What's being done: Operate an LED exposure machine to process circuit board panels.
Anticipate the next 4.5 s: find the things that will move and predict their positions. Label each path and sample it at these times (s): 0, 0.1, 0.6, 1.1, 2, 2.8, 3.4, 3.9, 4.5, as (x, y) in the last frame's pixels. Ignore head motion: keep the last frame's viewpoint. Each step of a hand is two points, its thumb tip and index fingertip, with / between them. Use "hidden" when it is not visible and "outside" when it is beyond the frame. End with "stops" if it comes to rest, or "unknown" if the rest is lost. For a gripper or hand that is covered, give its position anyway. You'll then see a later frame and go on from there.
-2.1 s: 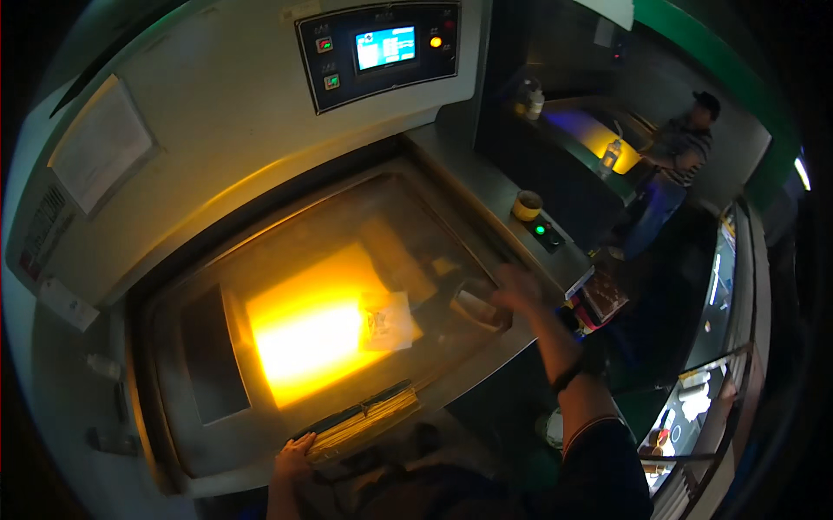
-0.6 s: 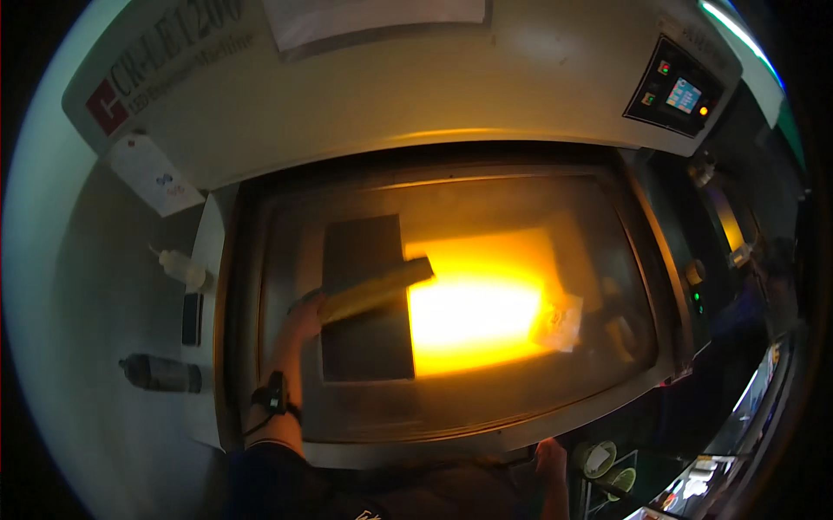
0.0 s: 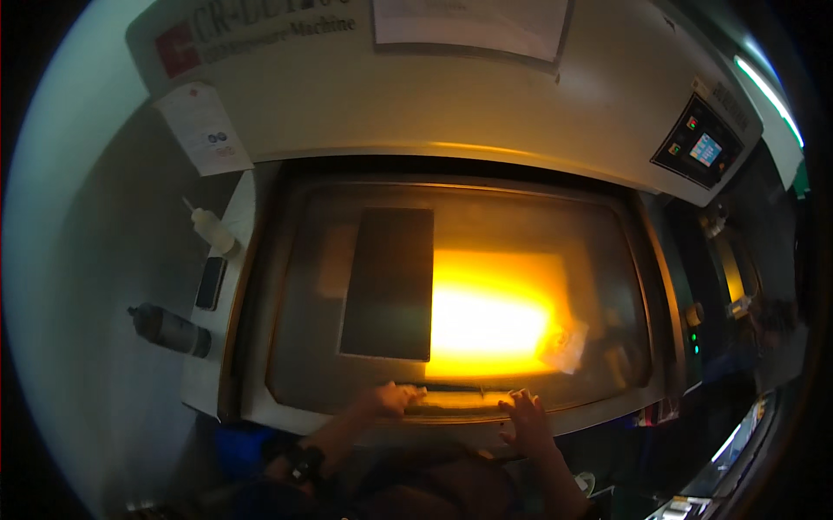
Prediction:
yellow squeegee with dark edge: (462, 400) (460, 416) (472, 410) (492, 394) hidden hidden (502, 399) stops
upper exposure frame with hinged lid: hidden hidden (498, 214) (498, 214) (425, 320) (631, 457) (662, 391) hidden hidden
pale gray circuit board panel: hidden hidden hidden (416, 172) (416, 172) (401, 234) (391, 280) (386, 303) (458, 500)
left hand: (400, 411)/(425, 390) (415, 429)/(437, 401) (445, 448)/(440, 422) (426, 492)/(415, 476) (302, 466)/(298, 457) (352, 328)/(330, 311) (311, 317)/(305, 322) (352, 406)/(346, 367) (322, 392)/(325, 367)
right hand: (505, 426)/(506, 404) (502, 423)/(496, 402) (528, 409)/(518, 399) (525, 406)/(524, 385) (481, 448)/(509, 437) (577, 477)/(595, 475) (643, 374)/(684, 351) (444, 357)/(480, 352) outside

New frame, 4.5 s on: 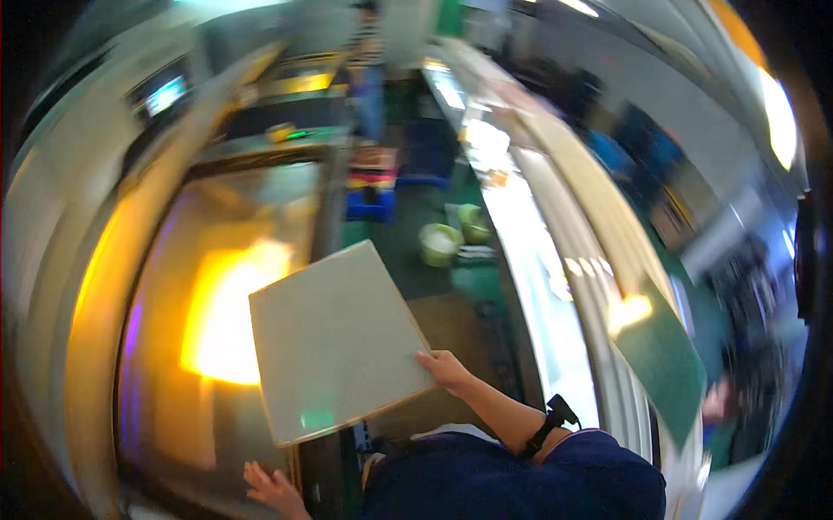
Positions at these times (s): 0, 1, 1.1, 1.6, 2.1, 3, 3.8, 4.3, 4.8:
upper exposure frame with hinged lid: (115, 266) (115, 266) (115, 266) (115, 266) (115, 266) (115, 317) (216, 336) (216, 331) (214, 339)
green circuit board panel: (661, 360) (672, 356) (669, 357) (588, 305) (286, 336) hidden (181, 390) stops
left hand: (278, 472)/(253, 466) (485, 364)/(482, 336) (501, 356)/(500, 330) (502, 325)/(499, 325) (302, 402)/(298, 396) unknown
right hand: (416, 354)/(413, 365) (592, 365)/(573, 364) (590, 363)/(573, 372) (605, 388)/(591, 388) (466, 346)/(457, 341) (164, 157)/(155, 129) (356, 323)/(351, 310) (365, 327)/(360, 314) (383, 324)/(378, 326)

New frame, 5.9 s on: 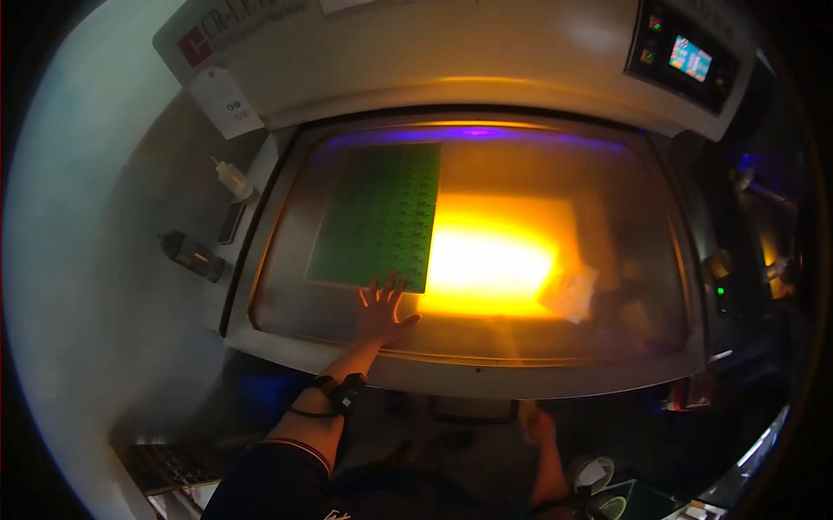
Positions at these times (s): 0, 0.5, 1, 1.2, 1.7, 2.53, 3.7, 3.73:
yellow squeegee with dark edge: (527, 416) (610, 481) (440, 361) (379, 353) (395, 192) (369, 311) (423, 191) (432, 183)
right hand: (527, 423)/(531, 414) (565, 516)/(573, 508) (496, 384)/(482, 366) (418, 366)/(410, 347) (437, 190)/(420, 175) (415, 292)/(398, 268) (475, 191)/(457, 172) (477, 184)/(458, 165)

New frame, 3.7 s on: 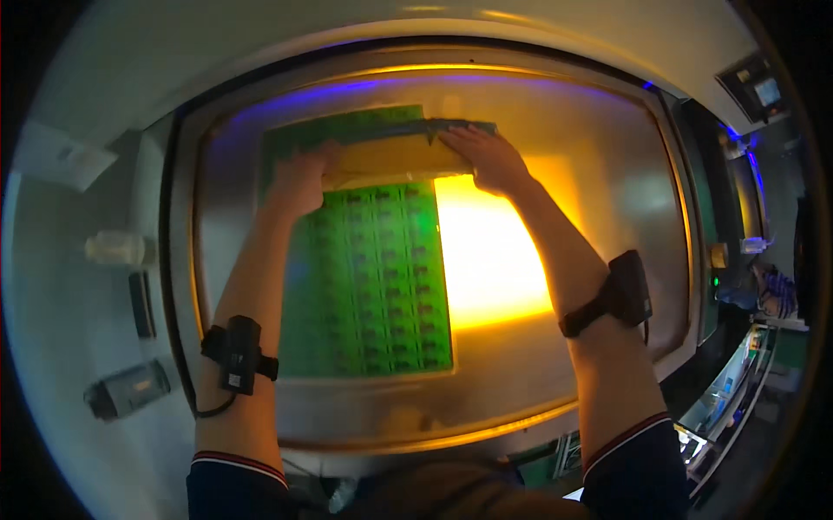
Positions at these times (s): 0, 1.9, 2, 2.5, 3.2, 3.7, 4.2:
yellow squeegee with dark edge: (391, 155) (493, 411) (502, 410) (528, 395) (453, 387) (402, 140) (462, 411)
left hand: (304, 182)/(329, 143) (403, 421)/(403, 394) (423, 438)/(419, 410) (456, 435)/(466, 396) (365, 417)/(380, 378) (346, 196)/(348, 163) (377, 421)/(405, 388)
right hand: (470, 162)/(438, 134) (667, 323)/(675, 310) (674, 315)/(683, 303) (694, 283)/(703, 272) (541, 413)/(547, 389) (510, 425)/(532, 402) (499, 409)/(486, 383)

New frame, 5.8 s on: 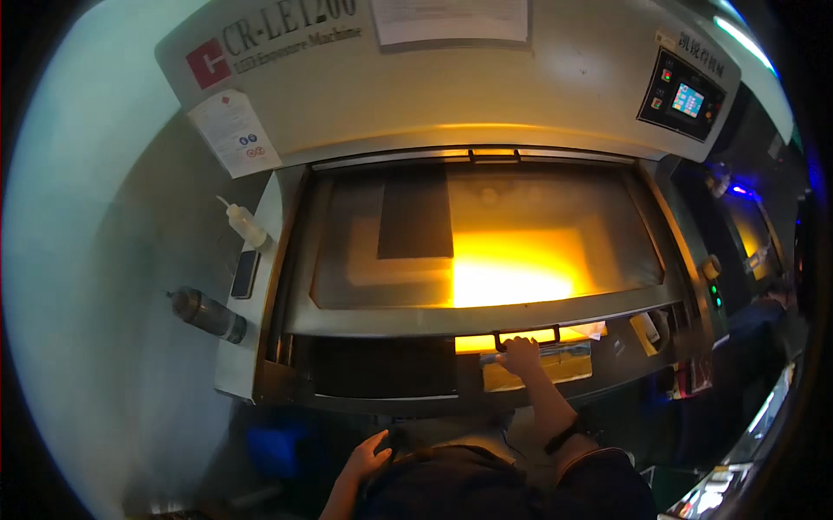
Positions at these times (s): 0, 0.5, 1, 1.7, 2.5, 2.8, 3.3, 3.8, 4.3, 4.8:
lower exposure frame with hinged lid: (484, 244) (476, 282) (404, 273) (593, 193) (690, 413) stops
dark narrow circuit board panel: (416, 214) (416, 214) (432, 268) (453, 341) (453, 343) (472, 383) outside outside hidden hidden
left hand: (390, 452)/(384, 430) (367, 448)/(366, 418) (235, 403)/(266, 324) (158, 295)/(198, 257) (350, 328)/(367, 313) (386, 397)/(389, 400) (444, 443)/(444, 444) outside outside outside
right hand: (497, 359)/(507, 348) (519, 425)/(542, 416) (425, 394)/(426, 377) (481, 337)/(500, 327) (483, 376)/(491, 383) (455, 451)/(458, 450) outside outside outside outside

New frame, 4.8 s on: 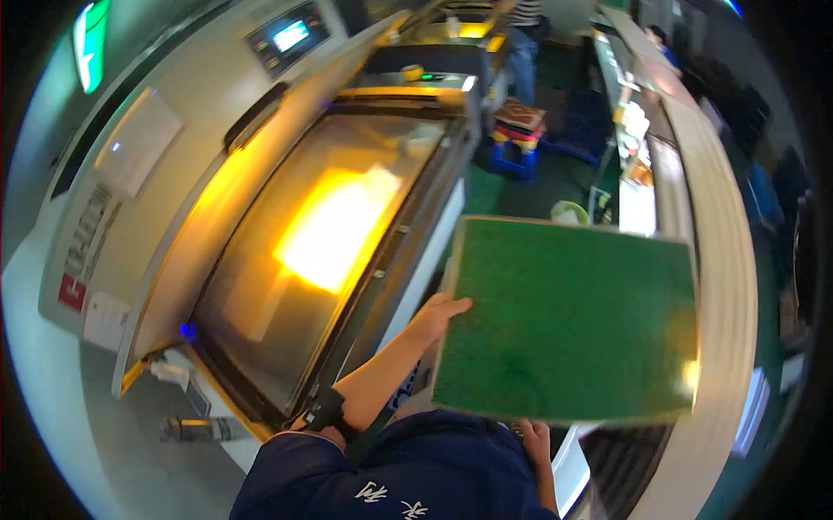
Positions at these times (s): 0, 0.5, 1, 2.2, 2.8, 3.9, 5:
yellow squeegee with dark edge: (391, 249) (391, 249) (391, 249) (391, 249) (391, 249) (391, 249) (502, 167)
lower exposure frame with hinged lid: (228, 201) (228, 201) (228, 201) (317, 235) (311, 236) (307, 224) (307, 224)
green circuit board panel: (570, 321) (290, 285) (288, 308) (263, 284) stops
left hand: (467, 300)/(478, 301) (319, 326)/(320, 325) (317, 325)/(316, 326) (362, 305)/(363, 299) (324, 323)/(306, 315) (369, 296)/(320, 300) (366, 287)/(319, 290)
right hand: (523, 418)/(517, 415) (475, 351)/(473, 349) (379, 249)/(380, 244) (428, 283)/(428, 275) (426, 287)/(425, 278) (436, 244)/(436, 238) (566, 204)/(564, 202)

